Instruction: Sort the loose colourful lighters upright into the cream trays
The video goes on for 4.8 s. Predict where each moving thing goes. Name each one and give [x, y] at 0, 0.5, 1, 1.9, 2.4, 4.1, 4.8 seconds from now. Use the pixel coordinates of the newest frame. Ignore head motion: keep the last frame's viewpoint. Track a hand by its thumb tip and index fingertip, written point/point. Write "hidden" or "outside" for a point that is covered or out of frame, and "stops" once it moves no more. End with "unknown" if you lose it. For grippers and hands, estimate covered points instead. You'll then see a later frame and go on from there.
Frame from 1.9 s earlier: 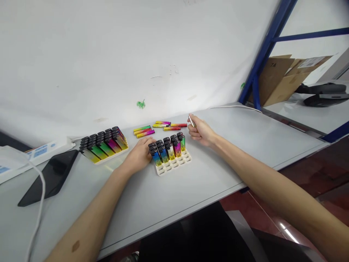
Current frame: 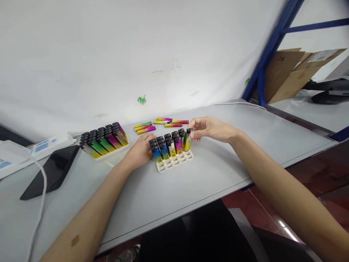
red and gold lighter: [181, 122] [181, 122] [181, 122] [201, 117] [198, 122] [181, 139] [159, 160]
right hand: [190, 136]/[189, 133] [189, 143]/[189, 137] [191, 124]/[191, 123] [197, 108]/[200, 111] [195, 115]/[197, 124] [178, 137]/[175, 126] [161, 158]/[157, 153]

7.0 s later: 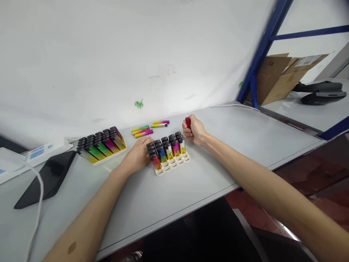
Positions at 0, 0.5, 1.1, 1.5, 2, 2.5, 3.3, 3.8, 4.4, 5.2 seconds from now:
red and gold lighter: [188, 123] [187, 124] [183, 125] [182, 115] [164, 158] stops
silver and gold lighter: [159, 126] [159, 126] [159, 126] [159, 126] [159, 126] [159, 126] [160, 126] [176, 128] [193, 127] [192, 127]
right hand: [186, 116]/[188, 125] [185, 118]/[188, 126] [178, 121]/[181, 124] [183, 111]/[185, 106] [158, 159]/[157, 155] [159, 158]/[161, 154] [165, 127]/[163, 121] [178, 124]/[180, 128] [191, 112]/[191, 127] [189, 115]/[192, 129]

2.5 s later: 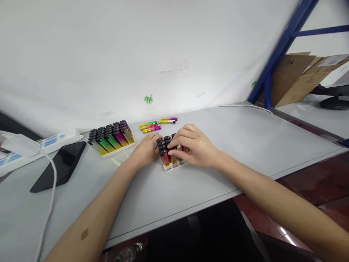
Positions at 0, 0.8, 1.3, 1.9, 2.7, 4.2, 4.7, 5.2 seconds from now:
silver and gold lighter: [167, 122] [168, 122] [186, 125] [204, 125] [202, 125] [201, 121] stops
left hand: [164, 148]/[164, 147] [159, 148]/[165, 142] [159, 147]/[164, 141] [159, 147]/[164, 140] [159, 147]/[164, 141] [159, 147]/[163, 144] unknown
right hand: [170, 153]/[171, 149] [173, 123]/[171, 118] [187, 121]/[189, 125] [203, 109]/[202, 125] [200, 113]/[202, 127] [200, 111]/[205, 126] [201, 112]/[199, 125] [200, 109]/[193, 116]

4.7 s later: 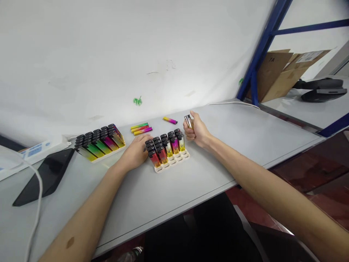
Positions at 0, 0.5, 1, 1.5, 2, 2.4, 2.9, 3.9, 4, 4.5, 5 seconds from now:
silver and gold lighter: [189, 122] [188, 121] [187, 124] [171, 146] [170, 153] stops
magenta and gold lighter: [170, 120] [170, 120] [170, 120] [170, 120] [170, 120] [170, 120] [170, 121] [177, 129] [177, 129] [178, 129] [184, 122]
right hand: [189, 112]/[187, 125] [187, 109]/[181, 116] [182, 114]/[186, 118] [168, 146]/[169, 136] [165, 157]/[166, 151] [186, 121]/[185, 124] [173, 125]/[178, 122] [178, 131]/[174, 132] [177, 132]/[174, 132] [176, 130]/[177, 129] [182, 112]/[183, 123]

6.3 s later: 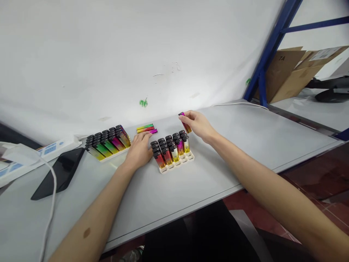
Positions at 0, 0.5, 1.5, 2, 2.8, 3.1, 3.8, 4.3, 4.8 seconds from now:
magenta and gold lighter: [185, 122] [187, 142] [181, 150] stops
magenta and gold lighter: [150, 132] [152, 141] [159, 135] [187, 120] [187, 126] [187, 126] [188, 125] [186, 128] [197, 133]
red and gold lighter: [146, 129] [146, 129] [146, 129] [147, 130] [151, 135] [154, 137] [155, 138] [154, 138] [150, 135]
left hand: [152, 147]/[153, 135] [151, 147]/[156, 141] [158, 142]/[154, 132] [152, 145]/[154, 135] [153, 143]/[155, 135] [153, 143]/[155, 138] [152, 144]/[155, 135] [151, 143]/[155, 134] [149, 138]/[151, 130]
right hand: [181, 115]/[182, 120] [188, 138]/[190, 130] [171, 130]/[171, 130] [183, 109]/[186, 115] [184, 119]/[186, 127] [184, 120]/[180, 124] [186, 118]/[182, 121] [181, 122]/[183, 126] [196, 126]/[195, 121]

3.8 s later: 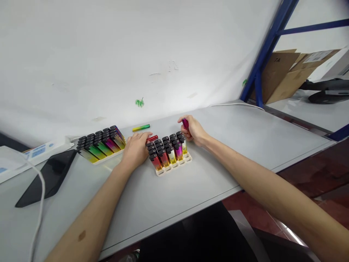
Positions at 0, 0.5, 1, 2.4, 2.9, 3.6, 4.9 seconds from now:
magenta and gold lighter: [186, 126] [184, 129] [195, 134] [186, 149] stops
red and gold lighter: [152, 139] [151, 139] [147, 136] [160, 135] [190, 122] [188, 125] [187, 113]
green and gold lighter: [141, 127] [141, 127] [141, 127] [141, 127] [145, 127] [148, 138] [148, 141]
left hand: [149, 145]/[153, 136] [148, 144]/[152, 135] [146, 139]/[148, 130] [160, 137]/[157, 132] [149, 134]/[148, 127] [149, 141]/[149, 139] [149, 145]/[151, 143]
right hand: [184, 118]/[179, 122] [179, 123]/[180, 127] [194, 127]/[193, 122] [163, 134]/[163, 133] [186, 109]/[185, 119] [185, 115]/[183, 125] [188, 105]/[190, 106]

